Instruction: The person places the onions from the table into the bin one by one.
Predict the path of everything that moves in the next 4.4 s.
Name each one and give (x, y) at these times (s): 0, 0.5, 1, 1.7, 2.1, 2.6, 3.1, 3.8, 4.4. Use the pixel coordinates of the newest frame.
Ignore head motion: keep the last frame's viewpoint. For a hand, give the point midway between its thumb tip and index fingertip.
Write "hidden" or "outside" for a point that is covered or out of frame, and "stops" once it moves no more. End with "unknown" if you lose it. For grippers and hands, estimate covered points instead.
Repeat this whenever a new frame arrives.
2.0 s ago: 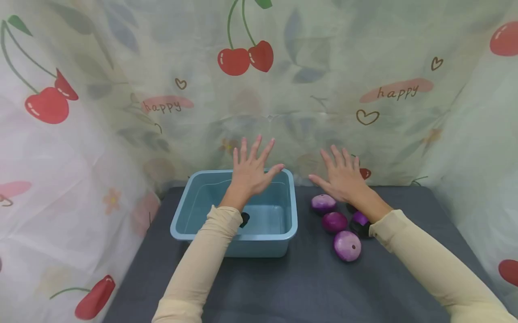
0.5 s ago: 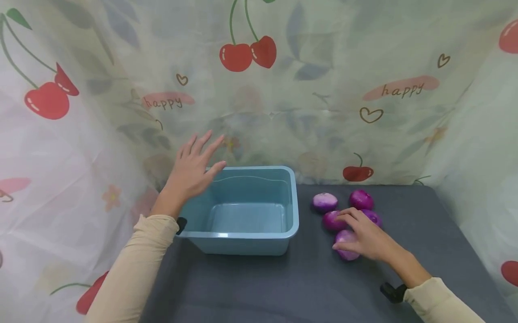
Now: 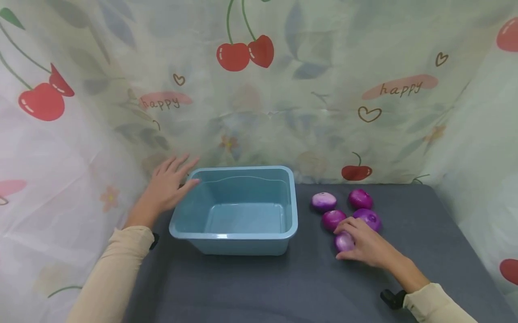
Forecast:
large pale purple onion: (346, 243) (346, 245) (345, 246) (339, 239) (335, 217) (320, 193) (293, 174) (252, 161) (221, 173)
left hand: (201, 169) (199, 185) (200, 189) (197, 189) unknown
right hand: (333, 242) (334, 245) (333, 246) (330, 238) (324, 216) (309, 192) (285, 174) (246, 161) (218, 172)

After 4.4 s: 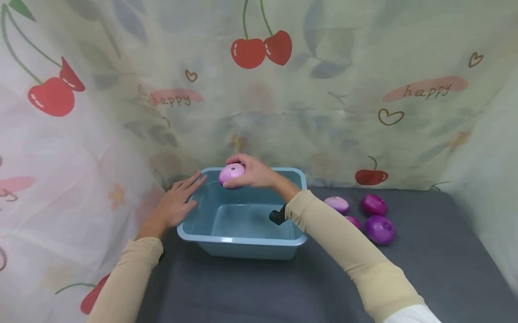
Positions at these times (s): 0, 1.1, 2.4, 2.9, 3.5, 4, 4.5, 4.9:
large pale purple onion: (233, 175) (222, 194) (236, 208) stops
right hand: (228, 173) (217, 194) (219, 197) (222, 186) (255, 175) (300, 174) (325, 192) (336, 209)

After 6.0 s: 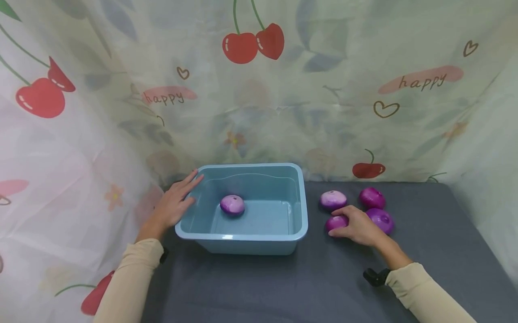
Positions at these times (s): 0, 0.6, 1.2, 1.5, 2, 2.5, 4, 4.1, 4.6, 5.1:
magenta onion: (338, 225) (336, 226) (339, 203) (335, 191) (308, 175) (274, 164) (214, 195) (214, 196) (218, 202) (217, 208)
right hand: (328, 220) (325, 222) (329, 200) (324, 188) (298, 175) (265, 164) (208, 196) (208, 198) (212, 202) (211, 205)

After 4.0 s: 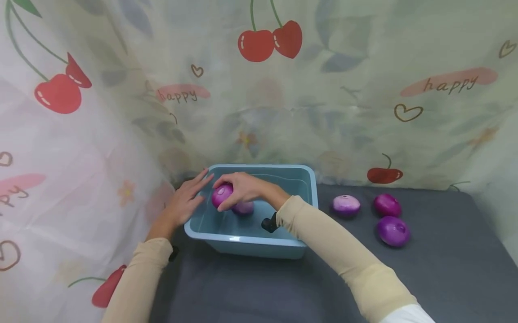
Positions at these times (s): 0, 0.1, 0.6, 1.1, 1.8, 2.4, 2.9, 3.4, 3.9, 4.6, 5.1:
magenta onion: (224, 196) (224, 196) (228, 202) (227, 208) (231, 234) stops
right hand: (218, 196) (218, 198) (222, 202) (220, 205) (224, 198) (237, 179) (273, 166) (305, 163) (327, 173) (337, 191) (336, 197)

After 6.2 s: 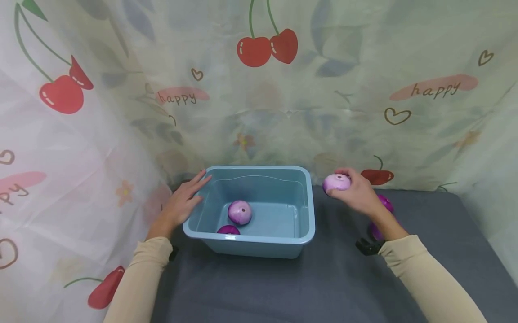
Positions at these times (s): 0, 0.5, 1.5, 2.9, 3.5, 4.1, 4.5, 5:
pale purple onion: (337, 185) (323, 168) (254, 164) (243, 191) (248, 196) (254, 223) stops
right hand: (330, 181) (313, 167) (247, 164) (237, 191) (242, 196) (242, 197) (237, 190) (263, 180)

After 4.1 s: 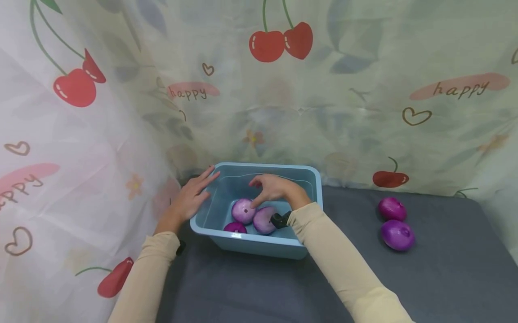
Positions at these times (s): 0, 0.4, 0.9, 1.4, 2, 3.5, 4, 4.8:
deep violet onion: (397, 235) (397, 235) (397, 235) (397, 235) (397, 235) (390, 238) (382, 231) (366, 202)
right hand: (250, 195) (245, 188) (273, 179) (318, 173) (368, 190) (375, 232) (369, 224) (351, 197)

